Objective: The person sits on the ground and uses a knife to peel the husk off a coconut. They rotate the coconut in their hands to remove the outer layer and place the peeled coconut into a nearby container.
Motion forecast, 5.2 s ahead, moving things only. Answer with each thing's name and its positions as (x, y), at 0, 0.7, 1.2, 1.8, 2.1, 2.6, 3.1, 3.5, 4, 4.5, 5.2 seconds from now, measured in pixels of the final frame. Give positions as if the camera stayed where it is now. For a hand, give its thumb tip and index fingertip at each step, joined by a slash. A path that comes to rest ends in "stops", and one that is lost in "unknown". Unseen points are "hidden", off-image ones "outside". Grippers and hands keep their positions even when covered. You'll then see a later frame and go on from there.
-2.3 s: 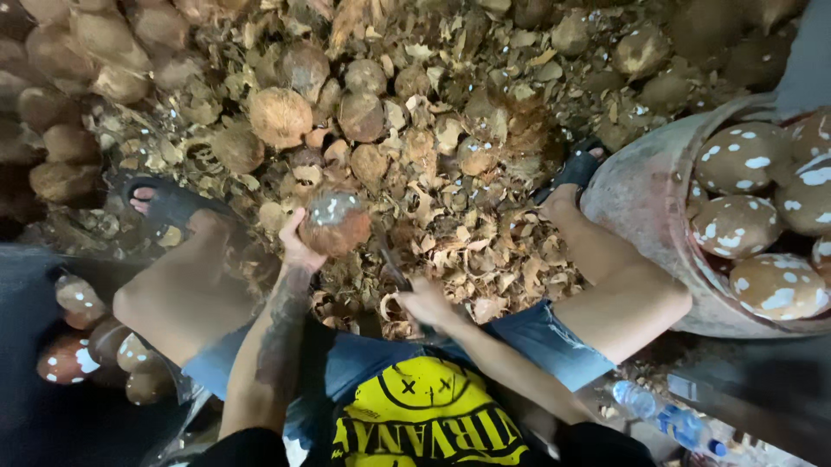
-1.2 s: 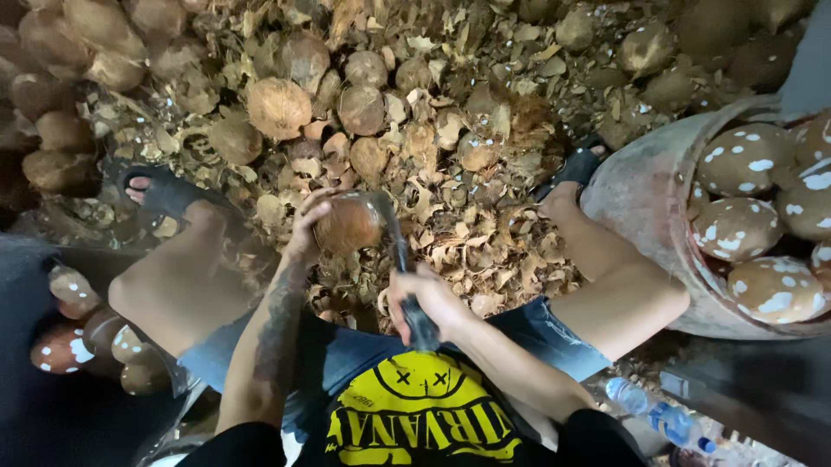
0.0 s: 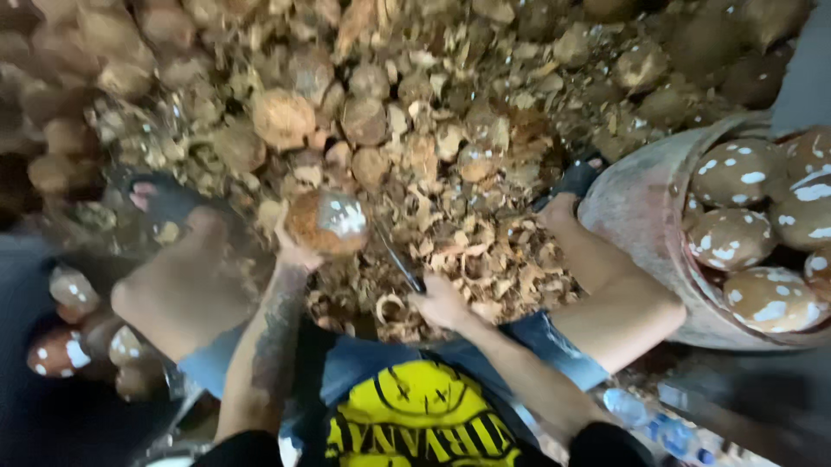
brown coconut with white patches: (326, 223) (319, 208) (317, 220) (320, 223) (318, 197) (334, 217) (320, 204) (329, 211) (335, 208) (331, 210) (334, 221)
large dark-handled knife: (397, 257) (396, 244) (407, 265) (398, 275) (422, 230) (392, 254) (404, 273) (481, 318) (385, 255) (404, 254) (402, 260)
left hand: (285, 187)/(320, 179) (282, 194)/(318, 186) (280, 197)/(320, 191) (271, 197)/(314, 182) (270, 188)/(311, 172) (306, 200)/(330, 195) (281, 196)/(316, 188) (294, 193)/(325, 190) (307, 192)/(323, 182) (296, 195)/(331, 196) (305, 195)/(326, 191)
right hand: (409, 310)/(419, 320) (395, 291)/(408, 312) (401, 301)/(412, 300) (396, 312)/(407, 322) (410, 304)/(412, 294) (394, 300)/(400, 311) (384, 301)/(391, 306) (392, 281)/(396, 296) (381, 303)/(389, 306) (397, 291)/(401, 296) (395, 298)/(402, 305)

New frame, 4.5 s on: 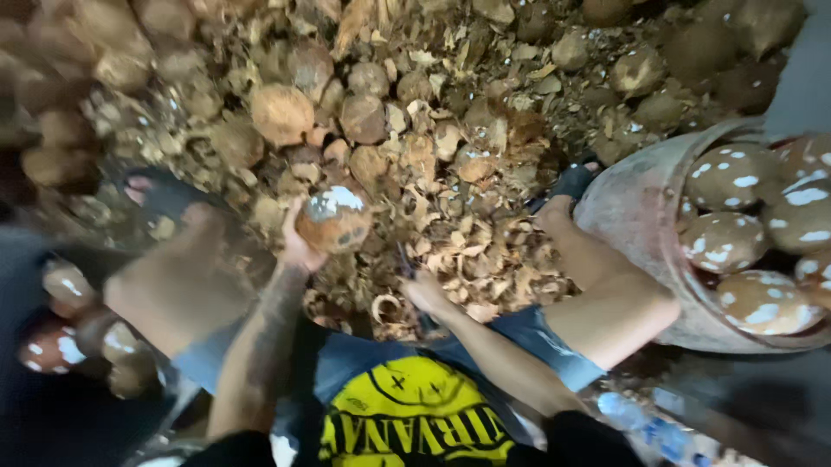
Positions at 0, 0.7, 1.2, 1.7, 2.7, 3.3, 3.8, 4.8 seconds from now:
large dark-handled knife: (405, 262) (403, 268) (384, 253) (476, 338) (390, 260) (539, 335) (369, 239) (460, 344)
left hand: (299, 204)/(333, 205) (307, 204)/(328, 201) (300, 195)/(325, 193) (300, 212)/(326, 213) (329, 209)/(340, 207) (305, 209)/(333, 211) (314, 206)/(336, 207) (322, 208)/(344, 215)
right hand: (398, 299)/(402, 304) (396, 307)/(403, 313) (394, 308)/(398, 305) (395, 303)/(401, 294) (383, 296)/(392, 300) (425, 314)/(421, 307) (386, 302)/(391, 295) (392, 311)/(394, 306)

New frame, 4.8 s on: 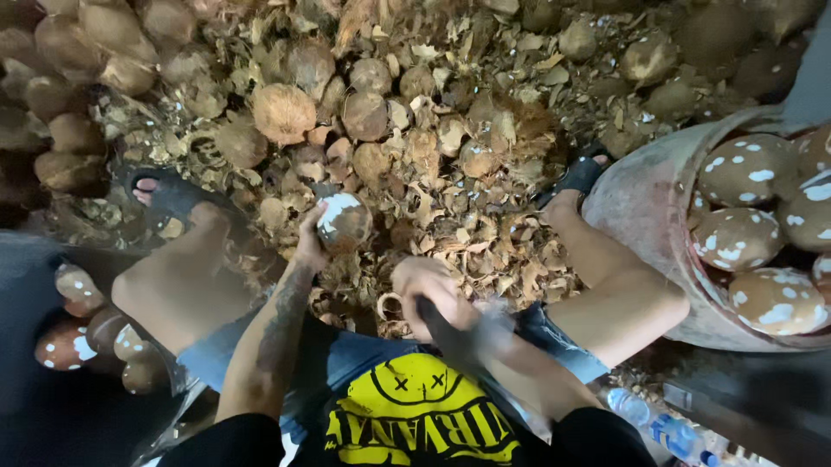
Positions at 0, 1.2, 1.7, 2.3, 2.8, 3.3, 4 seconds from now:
brown coconut with white patches: (343, 222) (337, 208) (339, 208) (328, 207) (333, 209) (340, 219) (331, 217)
large dark-handled knife: (462, 337) (373, 244) (386, 249) (372, 233) (420, 198) (391, 248) (417, 238)
left hand: (322, 202)/(345, 209) (312, 192)/(334, 192) (320, 194)/(330, 194) (308, 193)/(329, 193) (306, 195)/(334, 196) (317, 201)/(332, 200) (304, 196)/(328, 195)
right hand: (392, 306)/(395, 301) (378, 311)/(382, 320) (379, 310)/(388, 319) (392, 295)/(396, 294) (383, 283)/(393, 284) (390, 289)/(399, 305) (402, 280)/(406, 287)

